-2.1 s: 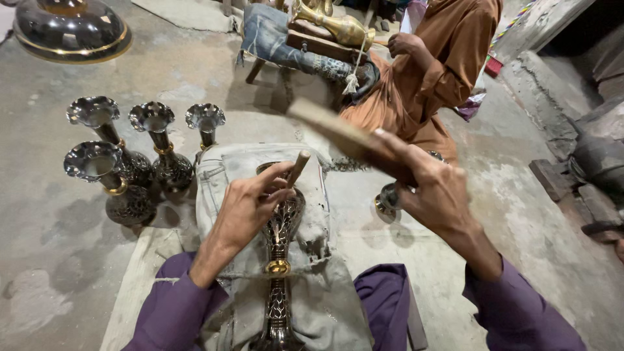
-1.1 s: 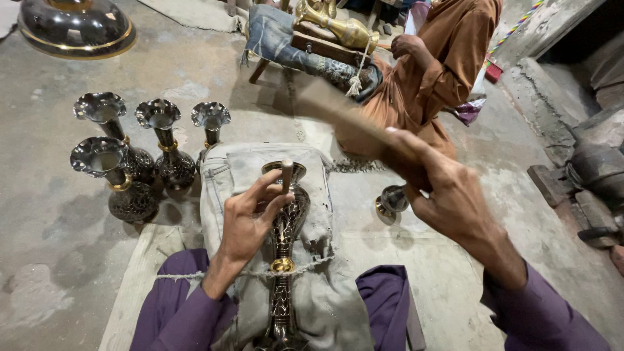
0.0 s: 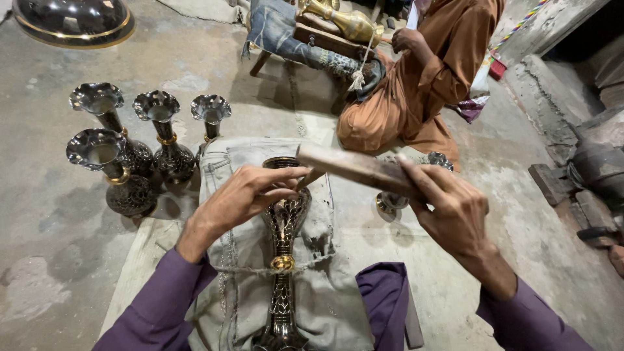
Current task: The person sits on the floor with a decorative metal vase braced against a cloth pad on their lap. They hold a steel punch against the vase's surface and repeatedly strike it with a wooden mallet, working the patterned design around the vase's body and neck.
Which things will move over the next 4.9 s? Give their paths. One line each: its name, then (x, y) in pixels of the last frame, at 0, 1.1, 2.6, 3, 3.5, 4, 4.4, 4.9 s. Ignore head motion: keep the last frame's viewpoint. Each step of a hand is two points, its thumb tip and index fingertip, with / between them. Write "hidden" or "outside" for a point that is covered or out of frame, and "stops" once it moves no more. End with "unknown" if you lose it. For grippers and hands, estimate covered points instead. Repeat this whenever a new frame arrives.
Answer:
wooden mallet stick: (375, 175) (329, 104) (333, 113) (323, 114) (337, 112) (369, 140) (385, 156) (382, 167)
steel punch: (307, 180) (273, 164) (255, 171) (265, 166) (276, 168) (287, 165) (309, 180) (304, 168)
left hand: (294, 197)/(315, 169) (280, 184)/(272, 157) (272, 185)/(252, 163) (277, 185)/(264, 160) (282, 189)/(275, 160) (286, 185)/(289, 157) (291, 198)/(313, 174) (291, 187)/(308, 161)
right hand: (408, 193)/(404, 159) (369, 141)/(354, 83) (339, 130)/(313, 87) (341, 137)/(322, 84) (384, 150)/(364, 97) (401, 165)/(374, 118) (400, 193)/(410, 147) (398, 203)/(400, 160)

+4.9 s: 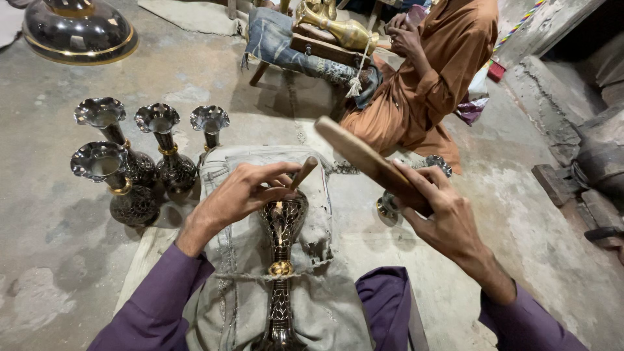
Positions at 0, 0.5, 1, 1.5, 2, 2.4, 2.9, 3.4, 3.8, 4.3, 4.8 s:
wooden mallet stick: (380, 172) (379, 154) (347, 118) (354, 124) (348, 128) (368, 146) (383, 165) (387, 164) (387, 160) (386, 172) (395, 162)
steel punch: (302, 175) (297, 174) (266, 166) (261, 167) (262, 169) (282, 165) (294, 165) (296, 168) (289, 165) (301, 168) (299, 169)
left hand: (290, 194)/(306, 167) (289, 194)/(300, 164) (274, 185)/(264, 159) (275, 185)/(259, 164) (276, 186)/(261, 162) (286, 189)/(279, 159) (288, 188)/(292, 159) (288, 192)/(296, 162) (291, 189)/(288, 158) (295, 191)/(302, 163) (290, 193)/(297, 161)
right hand: (397, 207)/(397, 164) (404, 196)/(397, 149) (367, 146)/(349, 109) (375, 136)/(338, 97) (352, 143)/(331, 107) (393, 162)/(359, 123) (406, 193)/(387, 144) (410, 189)/(393, 145) (412, 190)/(395, 139) (409, 197)/(392, 152) (408, 200)/(413, 152)

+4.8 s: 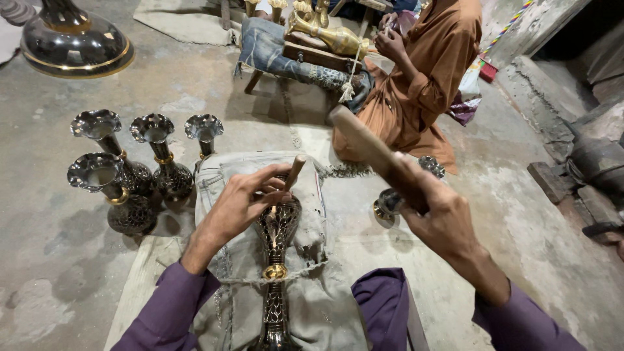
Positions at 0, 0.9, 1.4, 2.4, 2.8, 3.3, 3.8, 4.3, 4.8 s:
wooden mallet stick: (387, 164) (354, 224) (381, 202) (400, 225) (396, 197) (372, 184) (401, 193) (379, 205) (320, 211)
steel punch: (293, 174) (309, 179) (314, 186) (321, 198) (308, 182) (305, 174) (317, 186) (280, 163) (239, 193)
left hand: (285, 197)/(292, 166) (296, 198)/(310, 170) (297, 205)/(316, 179) (302, 212)/(321, 191) (297, 202)/(311, 171) (294, 195)/(305, 166) (301, 204)/(321, 177) (277, 186)/(281, 156) (247, 215)/(243, 192)
right hand: (402, 201)/(404, 154) (372, 254)/(364, 212) (388, 232)/(391, 206) (380, 240)/(393, 212) (387, 219)/(404, 184) (382, 210)/(380, 167) (391, 226)/(406, 185) (381, 238)/(381, 193) (319, 236)/(307, 190)

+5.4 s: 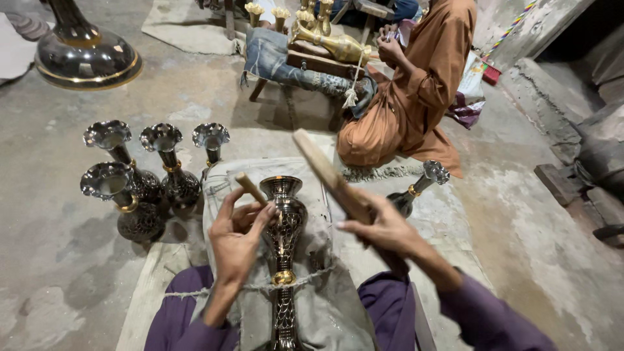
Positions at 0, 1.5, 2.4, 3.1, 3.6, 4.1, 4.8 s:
wooden mallet stick: (349, 200) (321, 144) (377, 157) (362, 164) (363, 160) (393, 158) (351, 134)
steel punch: (253, 190) (262, 192) (283, 183) (272, 191) (285, 176) (303, 181) (272, 179)
left hand: (269, 210)/(253, 187) (276, 205)/(262, 184) (285, 207)/(281, 176) (277, 205)/(271, 183) (287, 199)/(284, 172) (291, 204)/(302, 171) (281, 200)/(273, 176)
right hand: (344, 229)/(352, 190) (349, 158)/(322, 120) (404, 176)/(377, 134) (378, 163)/(344, 141) (383, 193)/(373, 142) (405, 197)/(401, 146) (389, 173)/(366, 122)

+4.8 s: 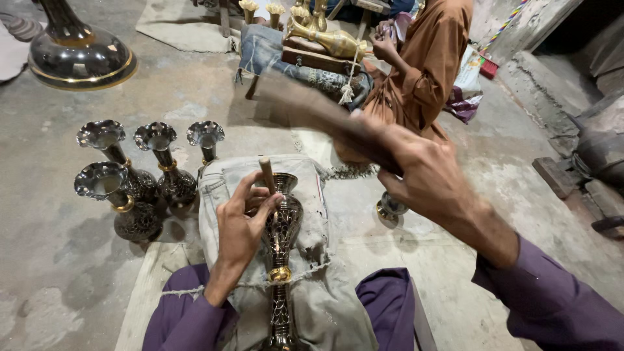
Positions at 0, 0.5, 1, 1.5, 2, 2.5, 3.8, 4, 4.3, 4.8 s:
wooden mallet stick: (346, 130) (336, 132) (372, 169) (369, 302) hidden hidden hidden hidden hidden hidden
steel punch: (268, 176) (265, 180) (226, 182) (238, 214) (248, 241) (256, 264) (279, 255) (276, 255) (273, 261) (253, 258)
engraved black vase with gold ring: (280, 246) (280, 246) (280, 246) (280, 246) (280, 246) (277, 237) (334, 157) (302, 181) (294, 209) (288, 227)
left hand: (278, 198)/(269, 173) (279, 198)/(264, 172) (247, 199)/(228, 176) (264, 278)/(261, 252) (292, 303)/(298, 274) (259, 273)/(260, 255) (279, 267)/(281, 250) (273, 265)/(278, 248) (262, 273)/(274, 249) (265, 263)/(269, 246)
right hand: (385, 169)/(361, 118) (382, 166)/(354, 115) (397, 198)/(385, 160) (365, 325)/(372, 300) (358, 264)/(356, 255) (293, 242)/(257, 236) (327, 130)/(325, 122) (308, 152)/(293, 151) (303, 172)/(289, 156) (274, 177)/(263, 179)

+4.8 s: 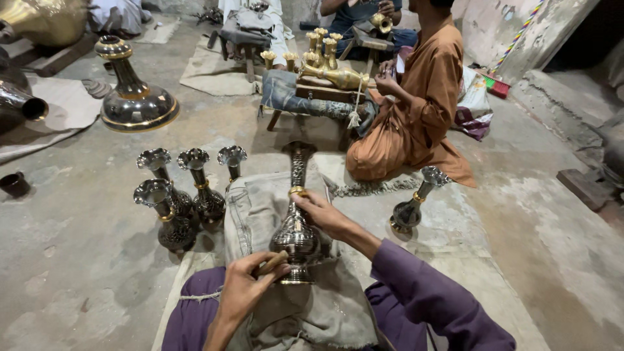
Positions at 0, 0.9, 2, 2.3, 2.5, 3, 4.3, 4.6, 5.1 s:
wooden mallet stick: hidden hidden hidden (386, 295) (405, 247) (389, 238) (388, 215) (378, 235) (378, 235)
steel punch: (272, 263) (258, 323) (259, 238) (287, 225) (300, 224) (313, 228) (320, 228) (320, 230) (319, 233)
left hand: (282, 268)/(286, 252) (264, 325)/(272, 308) (273, 251)/(262, 224) (293, 246)/(282, 210) (303, 246)/(297, 216) (310, 249)/(312, 219) (314, 248)/(318, 219) (309, 251)/(317, 224) (310, 253)/(316, 225)
right hand: (289, 191)/(281, 195) (319, 317)/(293, 292) (376, 335)/(362, 304) (386, 295)/(387, 303) (406, 273)/(413, 257) (373, 268)/(380, 248) (383, 247)/(383, 228) (388, 252)/(386, 230) (400, 255)/(393, 233)

